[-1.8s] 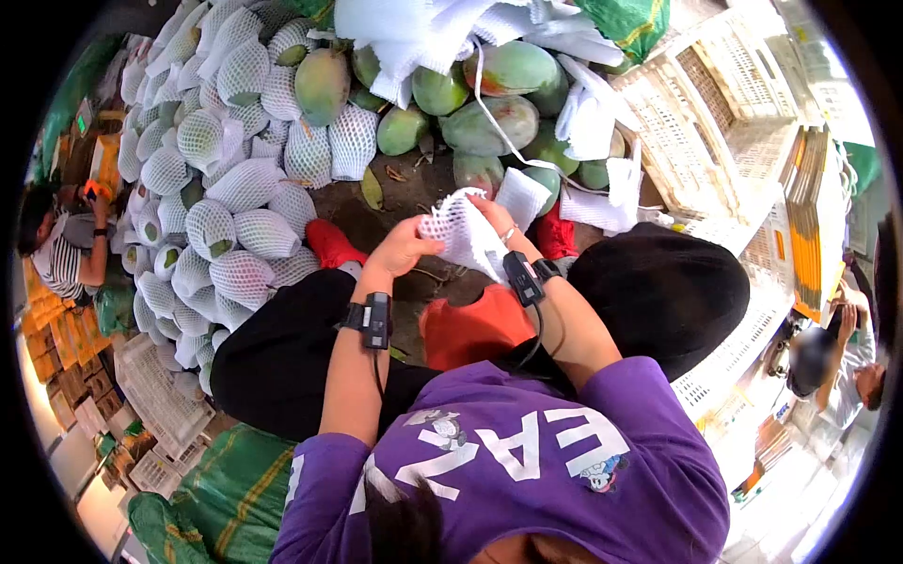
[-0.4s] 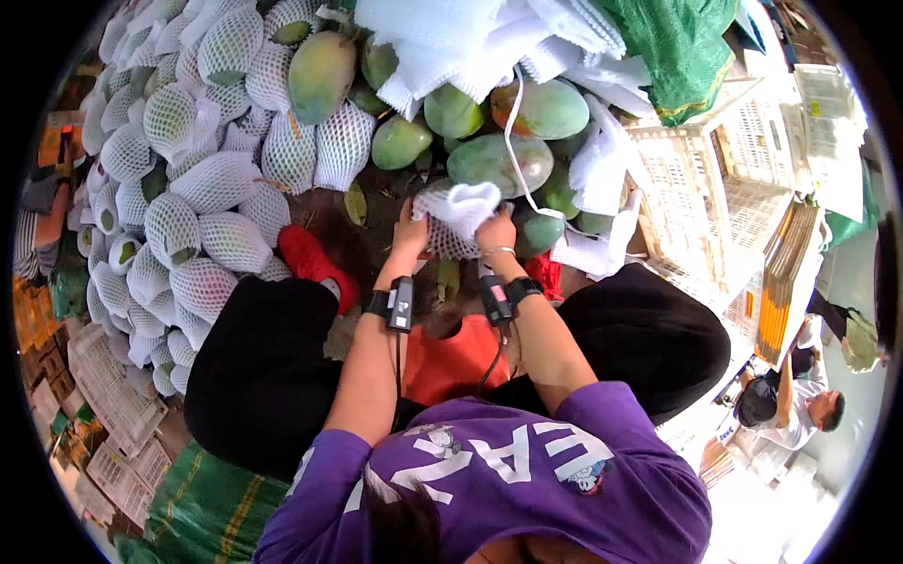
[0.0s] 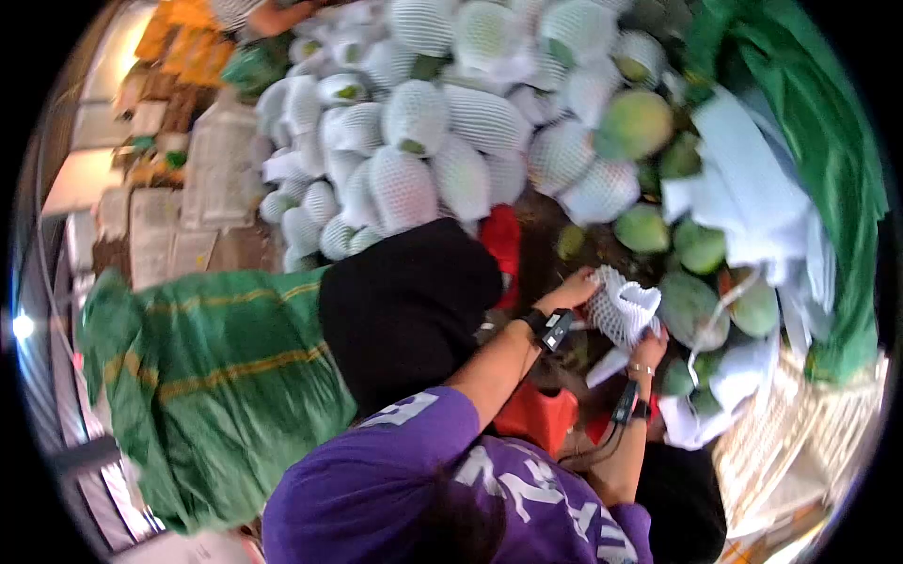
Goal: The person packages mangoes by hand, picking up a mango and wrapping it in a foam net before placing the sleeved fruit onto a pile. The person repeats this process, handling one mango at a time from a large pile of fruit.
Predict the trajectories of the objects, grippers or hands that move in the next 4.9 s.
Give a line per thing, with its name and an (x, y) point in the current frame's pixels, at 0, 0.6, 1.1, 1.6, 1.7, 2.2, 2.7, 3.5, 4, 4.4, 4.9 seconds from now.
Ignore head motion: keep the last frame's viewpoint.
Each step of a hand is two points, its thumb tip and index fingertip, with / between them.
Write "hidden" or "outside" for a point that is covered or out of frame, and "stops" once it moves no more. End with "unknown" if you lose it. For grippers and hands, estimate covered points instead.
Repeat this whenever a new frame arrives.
white foam net sleeve: (621, 307) (554, 296) (540, 283) (339, 103) (317, 89) hidden hidden hidden hidden hidden hidden
green mango: (615, 310) (550, 310) (535, 294) (334, 109) (313, 92) hidden hidden hidden hidden hidden hidden
white foam net sleeve: (608, 368) (608, 368) (608, 368) (608, 368) (609, 346) (584, 333) (535, 396) (585, 341) (595, 320) (618, 298) (627, 296)
large green mango: (691, 310) (691, 310) (691, 310) (691, 310) (691, 310) (691, 310) (691, 310) (691, 310) (691, 310) (663, 308) (626, 304)
left hand: (604, 275)/(604, 276) (520, 281)/(546, 277) (492, 278)/(528, 270) (340, 131)/(351, 115) (320, 103)/(326, 93) (573, 305)/(578, 264) (567, 393)/(595, 368) (600, 319)/(608, 306) (617, 351)/(625, 352) (625, 311)/(636, 310) (605, 279)/(595, 258)
right hand: (647, 321)/(646, 310) (606, 283)/(590, 283) (576, 285)/(580, 284) (581, 368)/(602, 343) (580, 357)/(601, 333) (576, 352)/(624, 310) (566, 396)/(571, 377) (604, 360)/(596, 346) (626, 287)/(627, 282) (649, 278)/(647, 271) (657, 309)/(664, 298)

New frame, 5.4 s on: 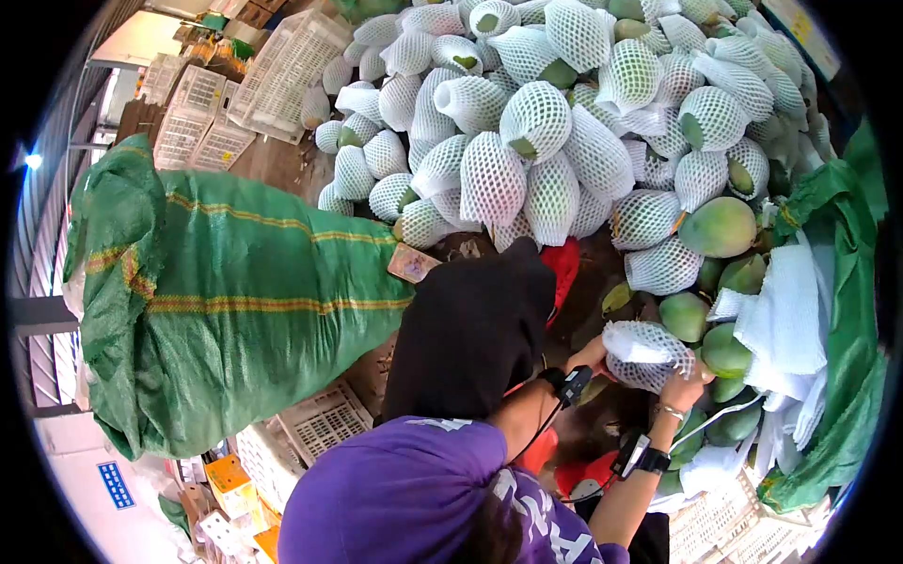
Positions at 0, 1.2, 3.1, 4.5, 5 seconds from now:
white foam net sleeve: (646, 355) (601, 344) hidden hidden hidden
large green mango: (645, 362) (606, 334) hidden hidden hidden
flat white foam net sleeve: hidden hidden hidden (504, 331) (613, 327)
left hand: (624, 329)/(632, 335) (511, 308)/(552, 313) (584, 444)/(617, 417) (598, 462)/(630, 443) (603, 446)/(617, 425)
right hand: (684, 362)/(688, 351) (653, 360)/(672, 337) (669, 445)/(677, 440) (577, 464)/(603, 451) (581, 465)/(604, 437)

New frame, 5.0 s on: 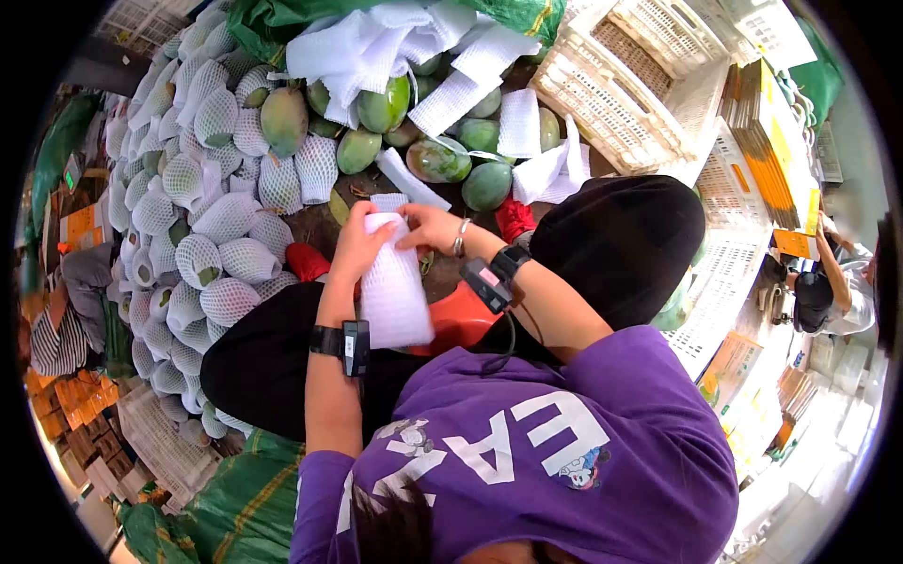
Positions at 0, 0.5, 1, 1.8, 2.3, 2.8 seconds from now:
green and orange mango: (439, 159) (439, 159) (439, 159) (405, 186) (344, 215) (147, 307)
white foam net sleeve: (395, 286) (388, 272) (466, 173) (388, 186) (330, 232) (144, 300)
flat white foam net sleeve: (387, 206) (387, 236) stops
left hand: (392, 223)/(378, 209) (398, 212)/(386, 211) (434, 186)/(440, 185) (371, 189)/(388, 173) (309, 254)/(314, 235) (154, 309)/(152, 300)
right hand: (400, 245)/(393, 221) (392, 242)/(388, 235) (497, 162)/(500, 152) (413, 144)/(417, 141) (348, 201)/(346, 206) (371, 224)/(370, 211)

